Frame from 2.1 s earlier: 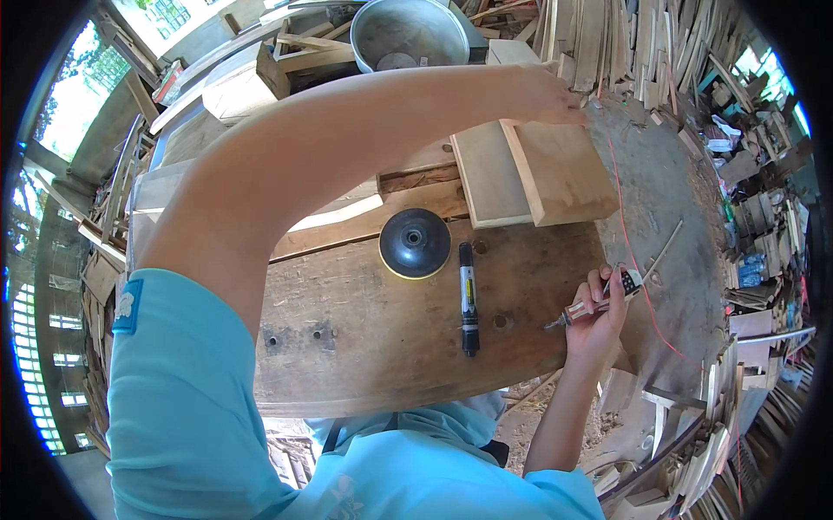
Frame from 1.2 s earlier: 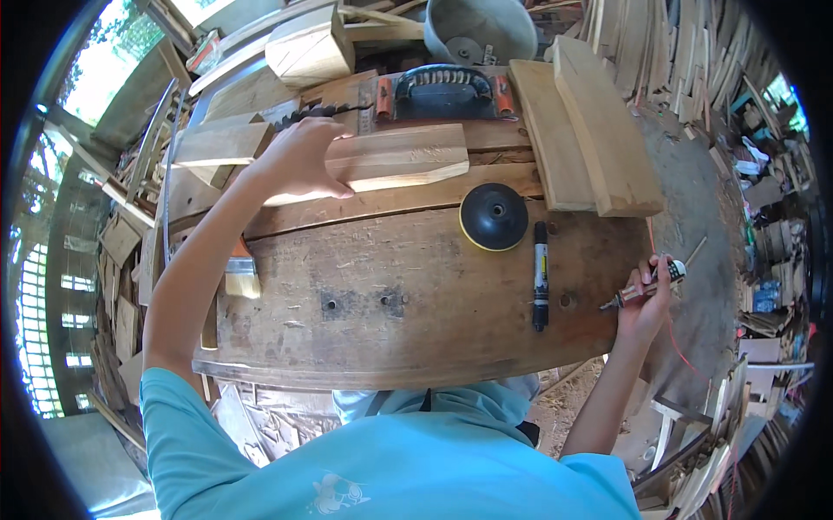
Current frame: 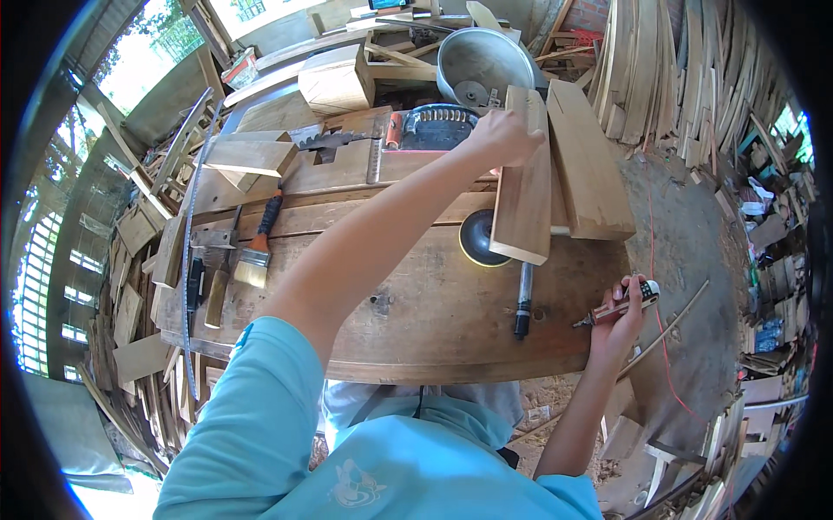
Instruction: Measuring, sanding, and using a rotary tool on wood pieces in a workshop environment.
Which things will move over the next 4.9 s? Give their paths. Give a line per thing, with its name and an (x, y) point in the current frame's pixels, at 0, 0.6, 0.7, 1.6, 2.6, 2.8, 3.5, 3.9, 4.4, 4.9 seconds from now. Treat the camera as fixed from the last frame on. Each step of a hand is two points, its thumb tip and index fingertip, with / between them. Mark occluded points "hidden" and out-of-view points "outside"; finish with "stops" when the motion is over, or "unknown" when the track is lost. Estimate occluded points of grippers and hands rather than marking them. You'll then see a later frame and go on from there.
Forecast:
red, white and black screwdriver: (620, 305) (667, 262) (654, 273) (526, 311) (552, 294) (570, 286) (548, 272) (475, 284) (418, 261) (405, 274)
long pale wooden plank: (523, 179) (540, 177) (544, 176) (553, 169) (485, 164) stops
dark wooden block with holes: (169, 250) (169, 250) (169, 250) (169, 250) (169, 250) (177, 247) (191, 255) (360, 293) (380, 291) (378, 292)
left hand: (545, 144)/(509, 140) (535, 161)/(510, 144) (535, 159)/(508, 142) (552, 155)/(518, 137) (167, 238)/(145, 230) (181, 265)/(155, 255) (198, 296)/(147, 253) (330, 338)/(311, 261) (356, 331)/(341, 255) (357, 332)/(340, 254)
right hand: (635, 281)/(638, 277) (673, 232)/(676, 235) (623, 255)/(633, 254) (527, 318)/(528, 294) (542, 287)/(551, 280) (553, 276)/(565, 272) (521, 260)/(534, 250) (438, 285)/(449, 267) (397, 269)/(404, 257) (394, 275)/(396, 266)

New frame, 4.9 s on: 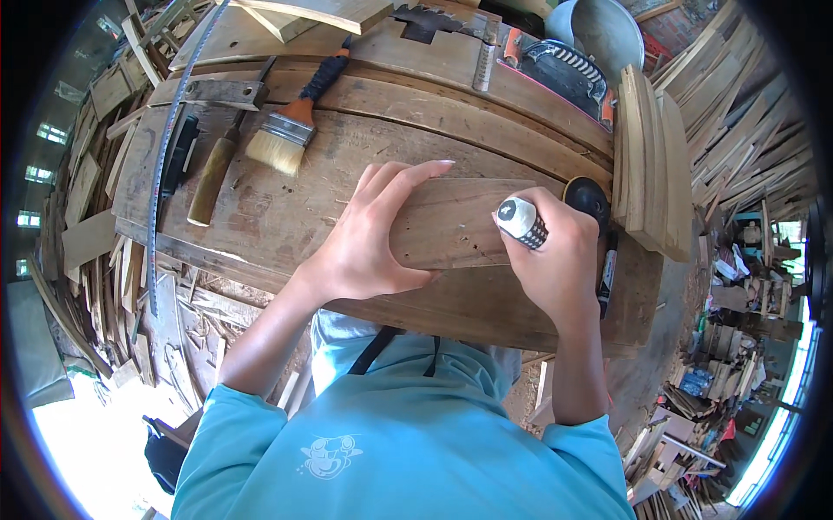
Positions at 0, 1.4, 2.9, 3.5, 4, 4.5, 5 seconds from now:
red, white and black screwdriver: (519, 221) (624, 199) (597, 178) (580, 179) (596, 190) (602, 172) (580, 185)
dark wooden block with holes: (458, 224) (479, 223) (476, 231) (488, 243) (450, 221) (450, 221) (497, 227)
left hand: (423, 269)/(443, 165) (496, 225)/(493, 217) (493, 228)/(494, 217) (491, 232)/(506, 207) (639, 215)/(607, 104) (639, 188)/(630, 133) (504, 243)/(532, 186)
right hand: (502, 217)/(511, 207) (637, 133)/(619, 154) (566, 157)/(561, 153) (528, 196)/(592, 146) (529, 183)/(618, 140) (584, 201)/(601, 121) (547, 204)/(597, 167)

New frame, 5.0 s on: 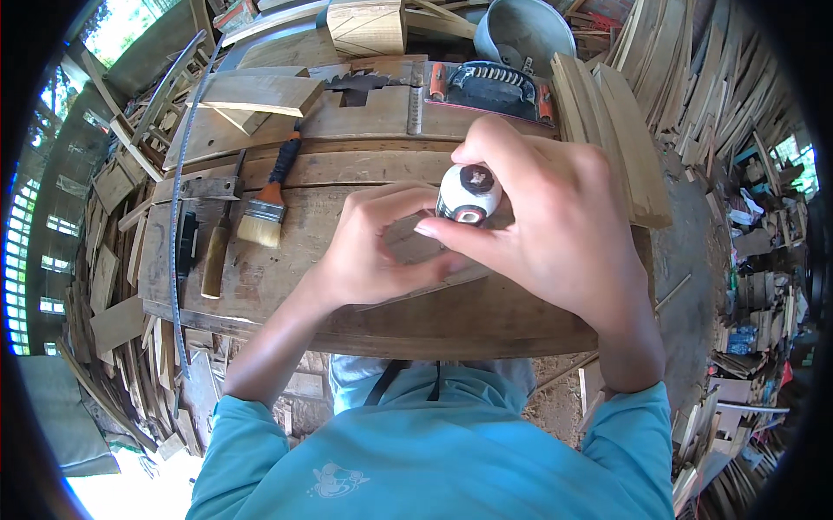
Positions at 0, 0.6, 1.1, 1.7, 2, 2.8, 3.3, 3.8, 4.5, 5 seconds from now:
red, white and black screwdriver: (467, 196) (466, 235) (467, 246) (485, 212) (445, 223) (460, 211) (477, 233) (464, 198) (439, 196) (469, 223)
left hand: (442, 265)/(453, 208) (460, 266)/(473, 227) (413, 288)/(426, 204) (428, 287)/(417, 202) (425, 286)/(416, 202) (422, 290)/(420, 204) (428, 288)/(419, 203) (441, 283)/(400, 207) (434, 290)/(401, 211) (439, 285)/(399, 211)
right hand: (448, 222)/(470, 176) (495, 244)/(453, 212) (514, 257)/(487, 223) (496, 202)/(519, 176) (472, 262)/(446, 241) (432, 242)/(415, 230) (448, 179)/(456, 171) (476, 180)/(457, 122) (454, 195)/(482, 203) (528, 152)/(507, 188)

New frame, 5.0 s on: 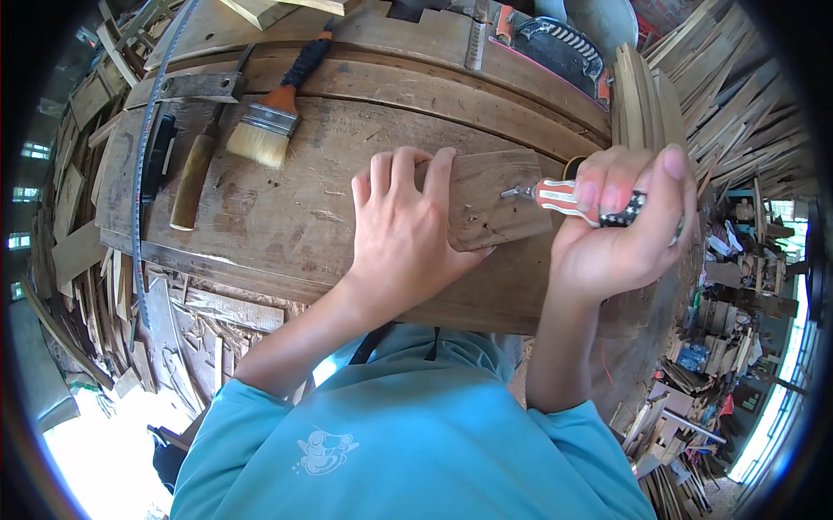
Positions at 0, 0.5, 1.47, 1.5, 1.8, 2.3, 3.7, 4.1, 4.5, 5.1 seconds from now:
red, white and black screwdriver: (586, 201) (585, 185) (573, 196) (573, 190) (582, 166) (580, 165) (609, 168) (617, 183) (606, 217) (598, 186)
right hand: (678, 159)/(643, 182) (630, 171)/(622, 132) (653, 132)/(621, 155) (650, 122)/(620, 147) (651, 162)/(597, 132) (655, 166)/(631, 193) (565, 198)/(583, 173) (554, 173)/(579, 184) (569, 141)/(578, 176) (572, 184)/(572, 139)

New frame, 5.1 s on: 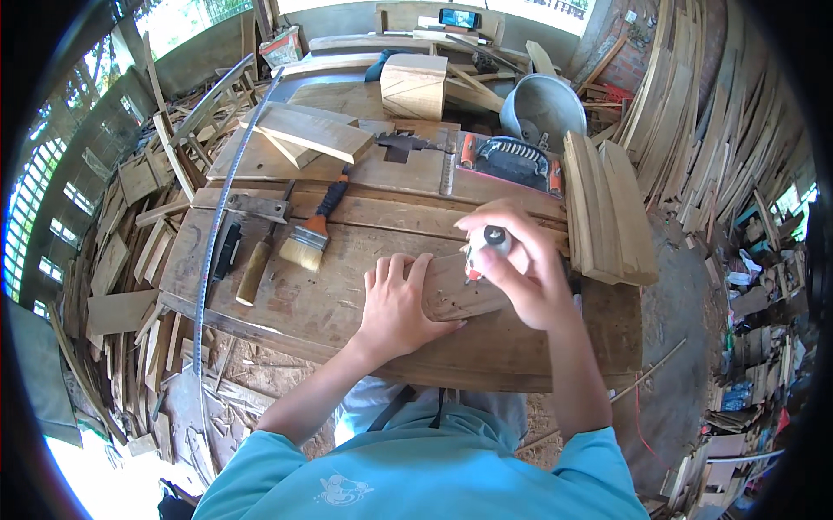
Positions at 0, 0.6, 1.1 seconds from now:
red, white and black screwdriver: (488, 250) (504, 274) (502, 265)
right hand: (470, 252)/(465, 227) (524, 285)/(502, 261) (515, 282)/(492, 251)

